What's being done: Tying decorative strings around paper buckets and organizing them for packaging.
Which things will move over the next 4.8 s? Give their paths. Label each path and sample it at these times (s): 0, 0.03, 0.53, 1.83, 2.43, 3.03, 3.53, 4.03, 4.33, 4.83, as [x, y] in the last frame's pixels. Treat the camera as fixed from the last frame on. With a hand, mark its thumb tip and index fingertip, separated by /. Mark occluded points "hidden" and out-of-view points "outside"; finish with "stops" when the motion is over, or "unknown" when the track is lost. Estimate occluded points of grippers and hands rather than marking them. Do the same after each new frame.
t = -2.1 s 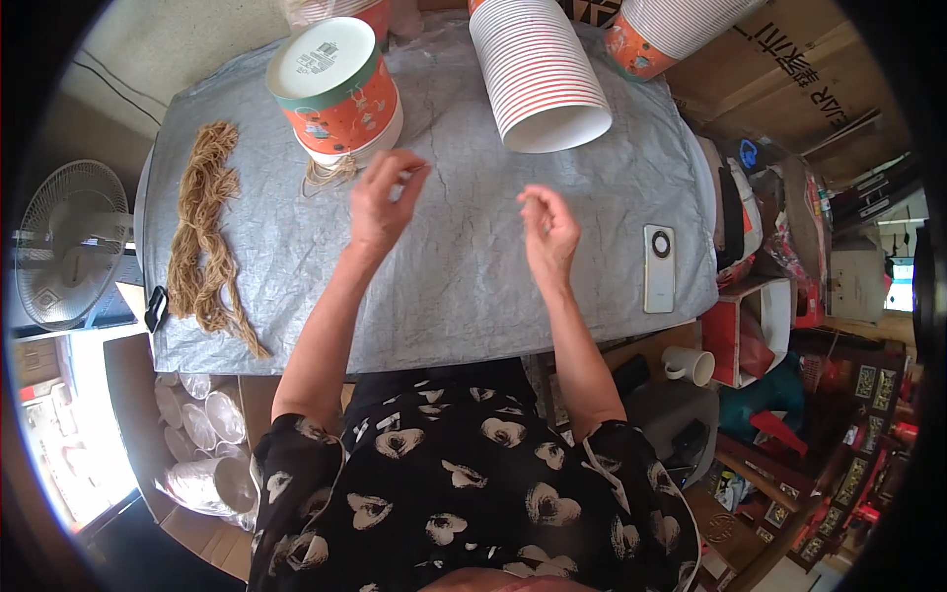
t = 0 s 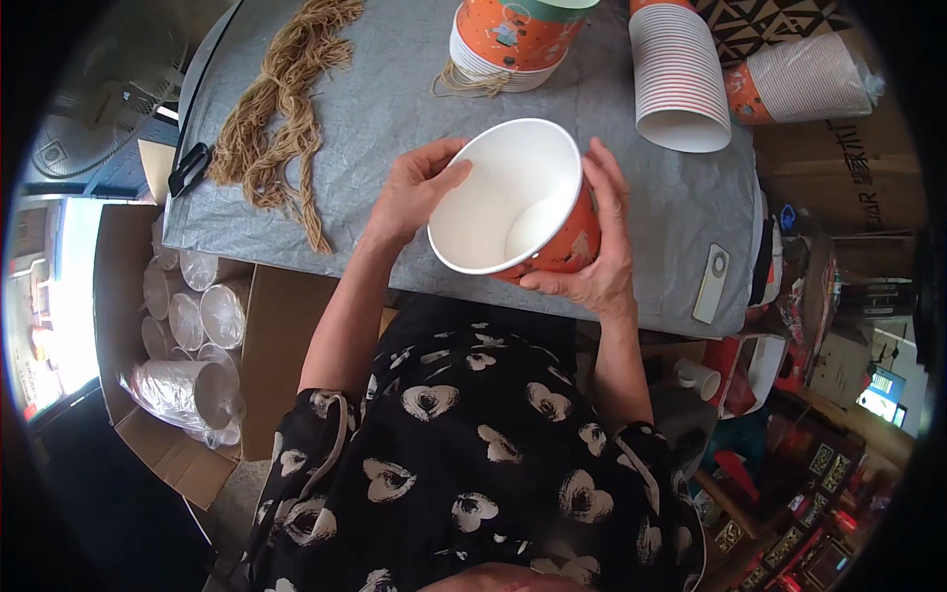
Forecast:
orange paper bucket with white interior: [515, 203] [511, 204] [494, 223] [542, 156] stops
single strand of jute twine: hidden hidden hidden hidden hidden hidden [384, 193] [454, 231] [526, 258] [555, 254]
left hand: [467, 164]/[476, 149] [467, 163]/[476, 149] [472, 170]/[478, 158] [321, 260]/[334, 261] [297, 172]/[296, 165] [297, 163]/[293, 164] [446, 260]/[448, 249] [501, 285]/[502, 273] [479, 263]/[475, 258] [486, 249]/[481, 245]
right hand: [518, 283]/[590, 160] [512, 288]/[580, 160] [497, 307]/[538, 191] [536, 224]/[581, 205] [534, 256]/[556, 228] [522, 265]/[528, 241] [492, 261]/[476, 232] [512, 280]/[501, 280] [570, 262]/[559, 267] [616, 265]/[602, 268]

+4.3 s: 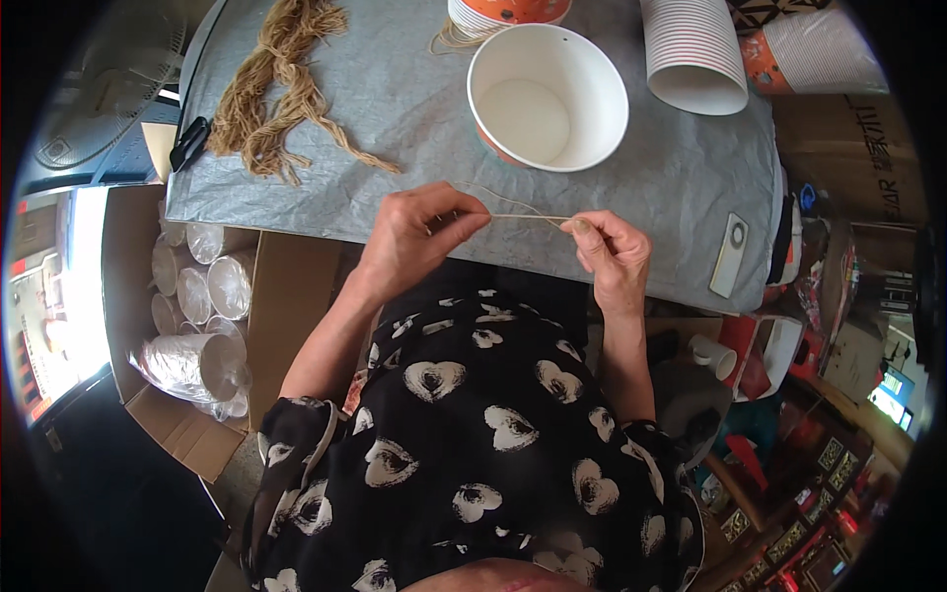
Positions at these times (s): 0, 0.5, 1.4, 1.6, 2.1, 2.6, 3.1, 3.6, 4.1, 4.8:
orange paper bucket with white interior: [545, 99] [545, 99] [545, 99] [545, 99] [552, 134] [548, 147] [552, 150] [544, 142] [546, 140] [525, 110]
single strand of jute twine: [530, 216] [561, 212] [533, 209] [547, 202] [580, 183] [543, 213] [539, 216] [540, 215] [534, 214] [545, 182]
left hand: [480, 221]/[475, 216] [487, 205]/[481, 201] [512, 215]/[514, 213] [521, 203]/[520, 192] [494, 216]/[521, 197] [500, 232]/[513, 219] [500, 234]/[516, 219] [497, 228]/[514, 215] [500, 225]/[521, 212] [519, 191]/[538, 178]
right hand: [577, 220]/[566, 227] [627, 226]/[613, 230] [544, 213]/[543, 212] [569, 203]/[563, 205] [595, 167]/[597, 173] [557, 202]/[567, 212] [554, 208]/[563, 217] [553, 209]/[563, 217] [546, 210]/[552, 214] [531, 194]/[523, 196]

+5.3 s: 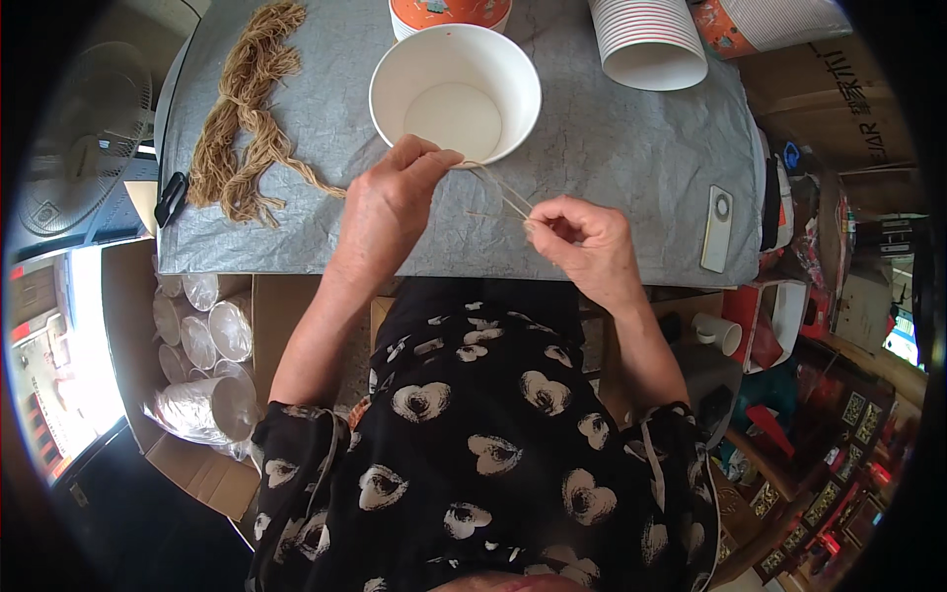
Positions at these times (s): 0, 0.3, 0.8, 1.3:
single strand of jute twine: [506, 194] [527, 185] [542, 180] [542, 172]
left hand: [434, 177]/[452, 159] [516, 184]/[534, 163] [539, 168]/[530, 195] [518, 175]/[529, 174]
right hand: [530, 228]/[529, 224] [544, 214]/[544, 208] [565, 181]/[550, 177] [563, 172]/[558, 168]

